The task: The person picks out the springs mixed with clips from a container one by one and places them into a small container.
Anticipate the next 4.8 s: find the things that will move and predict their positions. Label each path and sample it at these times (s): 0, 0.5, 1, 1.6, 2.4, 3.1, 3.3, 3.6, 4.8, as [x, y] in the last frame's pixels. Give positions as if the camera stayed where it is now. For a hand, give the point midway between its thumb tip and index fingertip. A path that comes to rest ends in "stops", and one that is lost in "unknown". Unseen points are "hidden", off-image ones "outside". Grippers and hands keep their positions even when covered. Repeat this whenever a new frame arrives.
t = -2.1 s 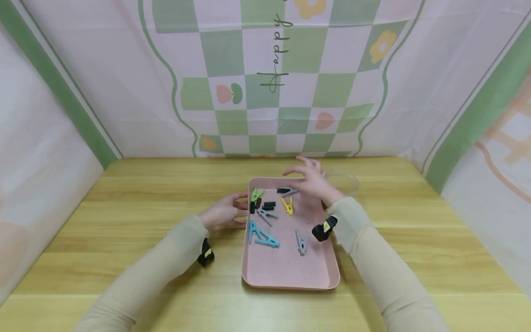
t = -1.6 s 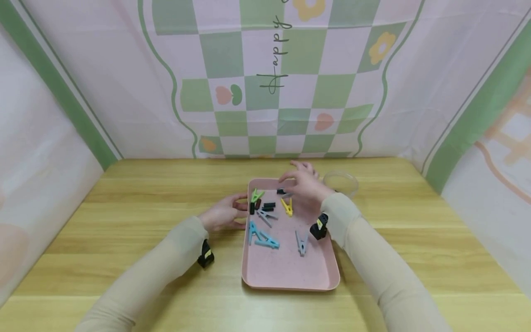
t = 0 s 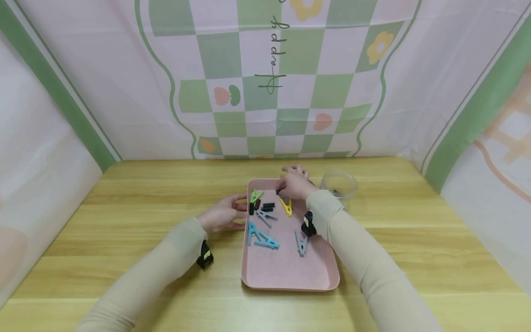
black coil spring: [280, 192] [279, 191] [279, 191] [279, 191] [275, 188] [275, 185] [275, 184] [275, 183] [295, 174]
right hand: [289, 192] [288, 193] [287, 194] [287, 195] [285, 189] [285, 187] [285, 187] [285, 185] [304, 177]

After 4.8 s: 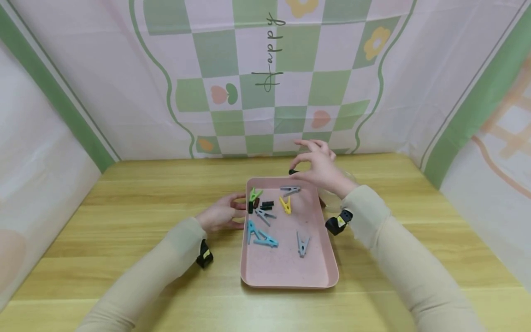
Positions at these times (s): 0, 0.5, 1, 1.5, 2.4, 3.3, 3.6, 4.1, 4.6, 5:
black coil spring: [293, 172] [311, 175] [331, 176] [335, 178] hidden hidden hidden hidden hidden hidden
right hand: [302, 175] [321, 178] [340, 178] [345, 180] [343, 175] [318, 175] [310, 176] [291, 180] [271, 185] [273, 190]

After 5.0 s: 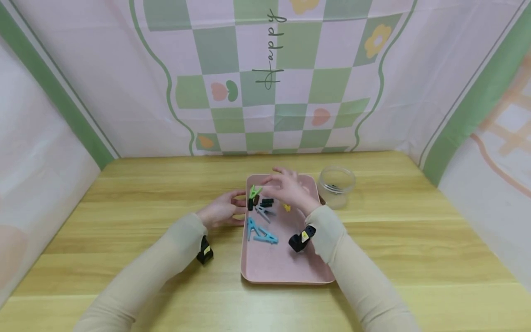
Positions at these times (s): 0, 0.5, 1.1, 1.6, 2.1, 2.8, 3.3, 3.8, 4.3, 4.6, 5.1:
black coil spring: [268, 200] [268, 200] [268, 200] [268, 200] [268, 200] [267, 195] [265, 187] [268, 182] [269, 177] [270, 175] [278, 173]
right hand: [273, 188] [279, 194] [284, 199] [283, 201] [284, 201] [282, 197] [280, 188] [283, 184] [284, 178] [285, 177] [294, 175]

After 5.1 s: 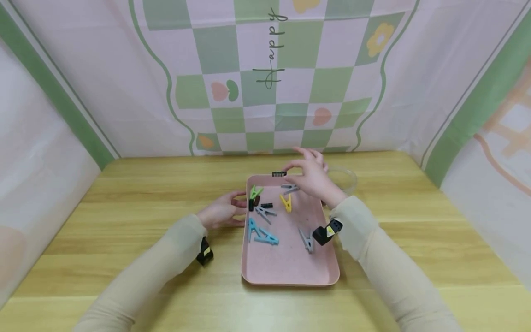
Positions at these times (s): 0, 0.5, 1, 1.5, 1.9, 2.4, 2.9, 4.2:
black coil spring: [279, 173] [294, 175] [314, 171] [339, 171] [341, 177] [339, 180] [339, 179] hidden
right hand: [295, 175] [310, 176] [330, 172] [355, 173] [357, 178] [355, 181] [354, 178] [343, 171]

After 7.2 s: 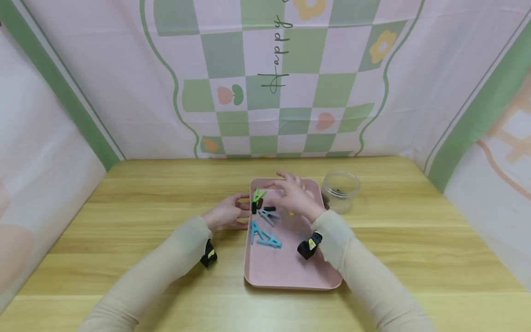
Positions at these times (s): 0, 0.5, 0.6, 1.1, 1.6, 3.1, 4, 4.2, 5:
black coil spring: [270, 208] [270, 208] [270, 208] [270, 208] [270, 208] [271, 208] [272, 205] [272, 204] [270, 197]
right hand: [277, 194] [280, 201] [281, 203] [284, 206] [285, 209] [286, 208] [285, 206] [285, 205] [284, 201]

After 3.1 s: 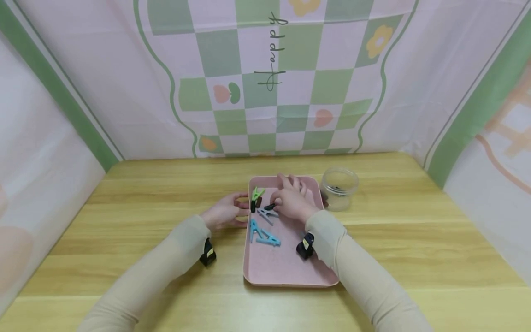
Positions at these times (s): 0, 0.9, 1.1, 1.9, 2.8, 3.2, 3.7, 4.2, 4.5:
black coil spring: [270, 207] [270, 203] [270, 202] [268, 196] [273, 190] [273, 188] [273, 184] [275, 181] [276, 181]
right hand: [284, 206] [284, 204] [284, 203] [282, 199] [286, 191] [287, 190] [288, 186] stops

